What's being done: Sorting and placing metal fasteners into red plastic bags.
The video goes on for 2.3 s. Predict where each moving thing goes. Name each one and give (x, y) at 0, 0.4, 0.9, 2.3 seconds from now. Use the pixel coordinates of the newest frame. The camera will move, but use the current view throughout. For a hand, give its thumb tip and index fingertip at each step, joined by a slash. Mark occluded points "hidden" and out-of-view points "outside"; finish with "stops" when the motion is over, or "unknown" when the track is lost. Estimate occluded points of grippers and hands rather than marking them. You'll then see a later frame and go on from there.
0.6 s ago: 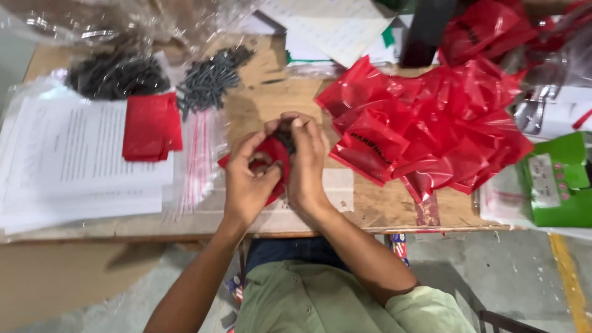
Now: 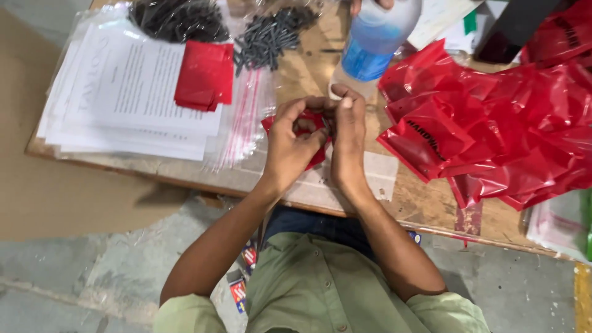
small red plastic bag: (305, 137) (301, 134) (318, 136) (244, 108)
clear water bottle with blue label: (370, 51) (370, 51) (396, 38) (488, 274)
left hand: (324, 133)/(321, 100) (318, 129)/(310, 96) (325, 137)/(324, 105) (243, 101)/(239, 72)
right hand: (349, 102)/(336, 89) (369, 99)/(346, 89) (369, 41)/(420, 4) (472, 257)/(510, 282)

